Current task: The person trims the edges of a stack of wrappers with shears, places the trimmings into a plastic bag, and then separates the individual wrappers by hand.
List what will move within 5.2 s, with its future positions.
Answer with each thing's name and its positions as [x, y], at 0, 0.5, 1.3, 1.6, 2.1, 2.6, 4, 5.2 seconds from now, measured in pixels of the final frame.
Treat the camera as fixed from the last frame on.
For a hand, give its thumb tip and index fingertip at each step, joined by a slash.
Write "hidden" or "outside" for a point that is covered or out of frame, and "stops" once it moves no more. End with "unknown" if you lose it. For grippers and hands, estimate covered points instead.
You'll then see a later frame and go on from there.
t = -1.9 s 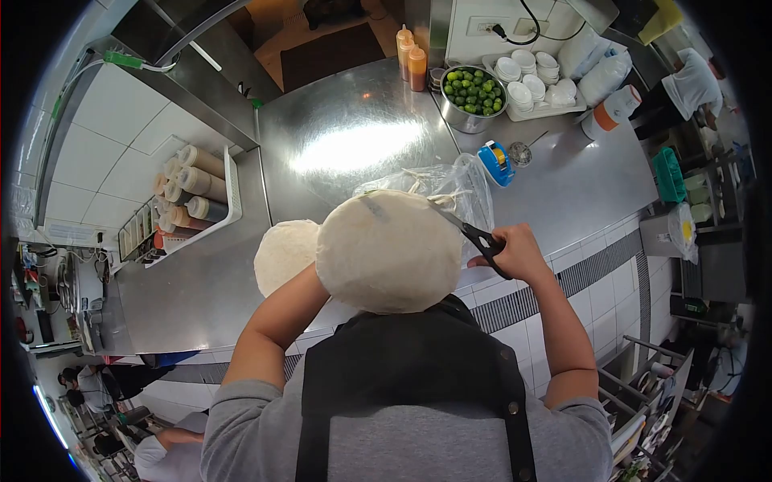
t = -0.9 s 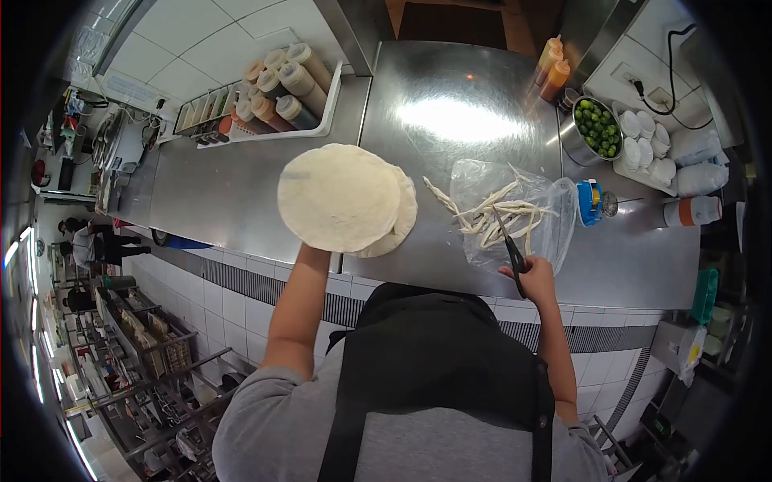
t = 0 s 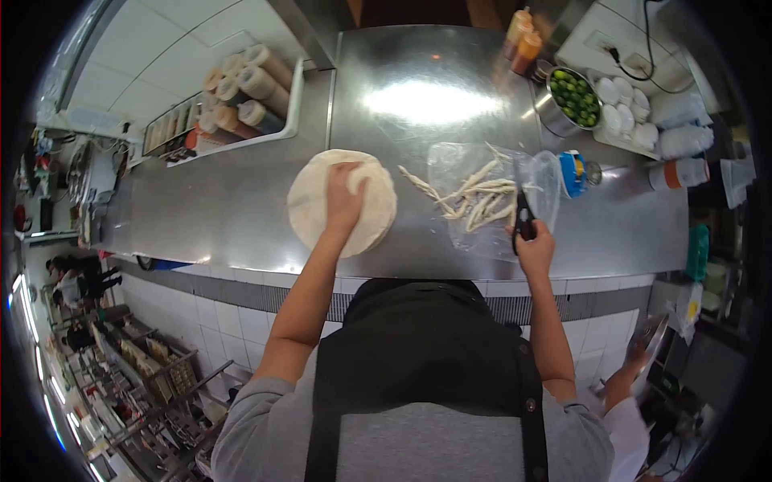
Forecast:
black-handled kitchen shears: [523, 211] [575, 244] [567, 233] stops
clear plastic bag: [490, 195] [490, 195] [495, 196] [502, 182] [453, 184] [410, 180] [368, 159] [351, 171]
bunch of pale wrapper trimmings: [478, 198] [486, 199] [490, 194] [515, 191] [537, 215] [494, 198] [463, 223] [445, 169]
left hand: [366, 186]/[356, 165] [413, 202]/[415, 198] [457, 180]/[448, 172] [499, 190]/[511, 193] [445, 162]/[451, 159] [383, 177]/[370, 152] [351, 123]/[353, 124] [318, 138]/[323, 137]
right hand: [512, 230]/[527, 232] [572, 257]/[583, 255] [496, 205]/[529, 196] [520, 192]/[511, 181] [542, 212]/[543, 210] [489, 224]/[514, 196] [415, 215]/[420, 189] [458, 201]/[470, 190]

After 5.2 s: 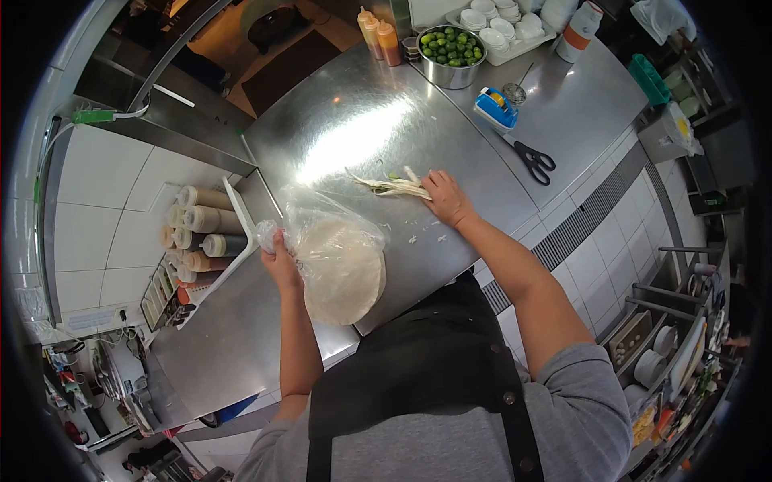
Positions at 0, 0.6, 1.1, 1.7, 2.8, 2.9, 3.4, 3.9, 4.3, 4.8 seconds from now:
clear plastic bag: [323, 241] [313, 246] [303, 259] [309, 293] [332, 275] [326, 276] [315, 287] [405, 274] [528, 239] [638, 164]
bunch of pale wrapper trimmings: [396, 186] [384, 203] [388, 199] [402, 186] [417, 249] [405, 254] [433, 270] [529, 237] [606, 294] [646, 291]
left hand: [276, 232]/[279, 229] [266, 239]/[270, 236] [256, 257]/[260, 253] [267, 300]/[271, 297] [293, 274]/[296, 271] [286, 278]/[290, 276] [274, 290]/[277, 287] [371, 264]/[371, 259] [531, 194]/[524, 192] [650, 148]/[645, 153]
right hand: [422, 203]/[425, 188] [399, 216]/[398, 186] [406, 187]/[408, 186] [409, 153]/[396, 136] [421, 250]/[416, 213] [411, 253]/[396, 220] [441, 275]/[428, 269] [535, 239]/[538, 233] [615, 271]/[612, 278] [655, 287]/[651, 284]

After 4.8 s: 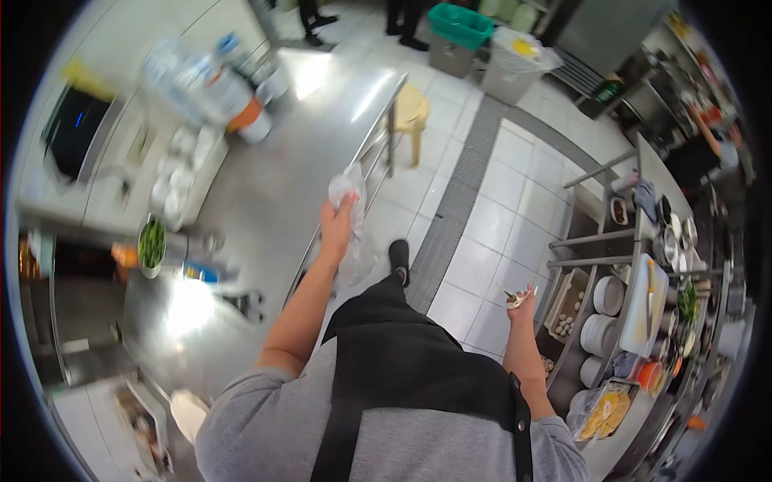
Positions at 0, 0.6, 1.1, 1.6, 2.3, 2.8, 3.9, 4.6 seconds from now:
black-handled kitchen shears: [239, 302] [239, 302] [239, 302] [239, 302] [239, 302] [239, 302] [234, 310] [248, 396]
clear plastic bag: [351, 223] [436, 119] [422, 109] [424, 104] [318, 313] [238, 325] [183, 283] [183, 283]
bunch of pale wrapper trimmings: [520, 298] [503, 180] [534, 22] hidden hidden hidden hidden hidden
blue tape dispenser: [200, 272] [200, 272] [200, 272] [200, 272] [200, 272] [197, 276] [184, 273] [187, 270]
left hand: [350, 194]/[356, 199] [425, 92]/[427, 99] [404, 89]/[405, 96] [409, 94]/[400, 99] [329, 352]/[303, 360] [239, 351]/[227, 337] [234, 309]/[220, 323] [226, 395]/[232, 393]
right hand: [531, 288]/[526, 284] [515, 169]/[507, 167] [543, 29]/[534, 34] [429, 155]/[425, 163] [253, 256]/[252, 254] [190, 287]/[191, 266] [188, 282]/[174, 265] [238, 365]/[228, 368]

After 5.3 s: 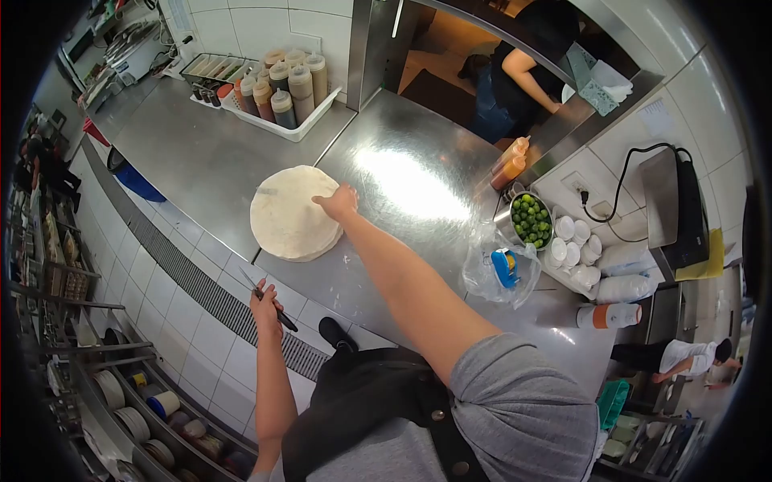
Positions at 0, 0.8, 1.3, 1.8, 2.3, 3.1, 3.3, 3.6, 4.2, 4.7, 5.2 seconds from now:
black-handled kitchen shears: [268, 301] [320, 340] [302, 393] [253, 428] [221, 405] [138, 369] [124, 361] [73, 289] [34, 241] hidden hidden
stack of round wrappers with a grey mark: [296, 211] [426, 207] stops
stack of plain round wrappers: [299, 218] [424, 213] hidden hidden hidden hidden hidden hidden hidden hidden hidden
left hand: [273, 292]/[265, 279] [330, 335]/[318, 320] [306, 393]/[301, 391] [248, 418]/[249, 415] [214, 396]/[216, 396] [147, 387]/[148, 390] [117, 348]/[118, 351] [68, 282]/[69, 283] [30, 244]/[31, 241] [23, 249]/[23, 251] [41, 280]/[46, 287]
right hand: [315, 201]/[344, 186] [444, 210]/[449, 212] [345, 302]/[368, 260] [326, 310]/[353, 273] [366, 328]/[372, 313] [102, 284]/[103, 279] [130, 251]/[134, 243] [116, 211]/[118, 209] [33, 235]/[34, 233] unknown

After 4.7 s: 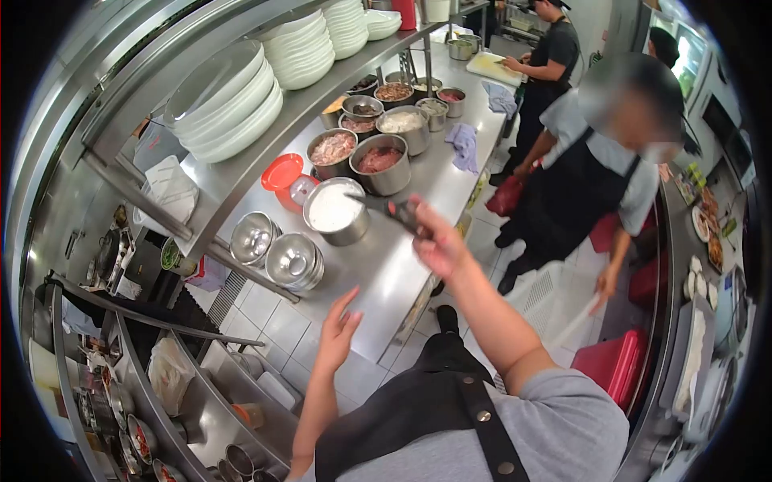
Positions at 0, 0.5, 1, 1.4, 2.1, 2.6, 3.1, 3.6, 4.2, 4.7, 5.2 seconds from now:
black-handled kitchen shears: [392, 210] outside outside outside hidden hidden hidden hidden hidden hidden hidden
left hand: [360, 316]/[353, 292] [325, 315]/[318, 332] [334, 317]/[324, 335] [335, 315]/[324, 333] [325, 334]/[332, 340] [395, 474]/[400, 470] outside outside unknown
right hand: [424, 209]/[416, 198] outside outside outside [384, 226]/[379, 208] [382, 460]/[377, 462] [338, 460]/[335, 456] outside outside unknown

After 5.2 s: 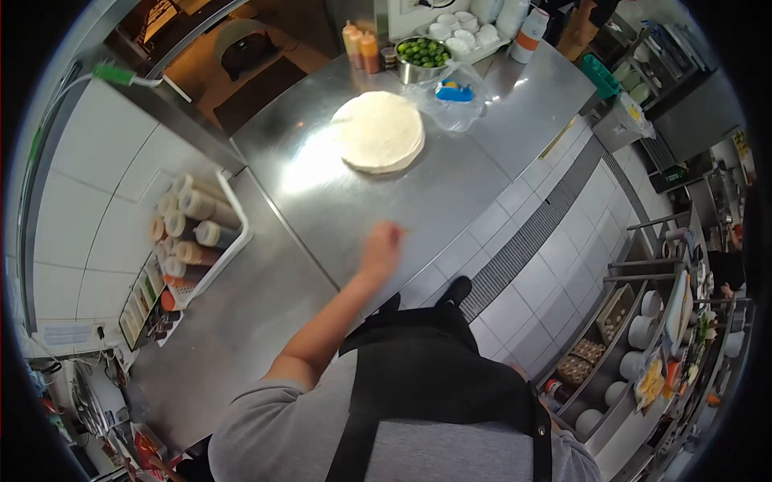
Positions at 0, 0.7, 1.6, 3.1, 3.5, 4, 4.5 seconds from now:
stack of round wrappers with a grey mark: [378, 130] [382, 126] [416, 180] [414, 181] [443, 147] [475, 125] [475, 124]
stack of plain round wrappers: hidden [394, 127] [426, 180] [422, 179] [449, 135] stops
left hand: [397, 237]/[400, 235] [370, 148]/[367, 161] [415, 225]/[408, 237] [392, 203]/[370, 213] [427, 149]/[421, 153] [470, 120]/[464, 130] [471, 118]/[469, 128]
right hand: [499, 365]/[502, 363] [558, 196]/[557, 194] [447, 99]/[459, 85] [466, 143]/[452, 128] [462, 150]/[445, 146] [465, 112]/[458, 126] [466, 114]/[456, 127]

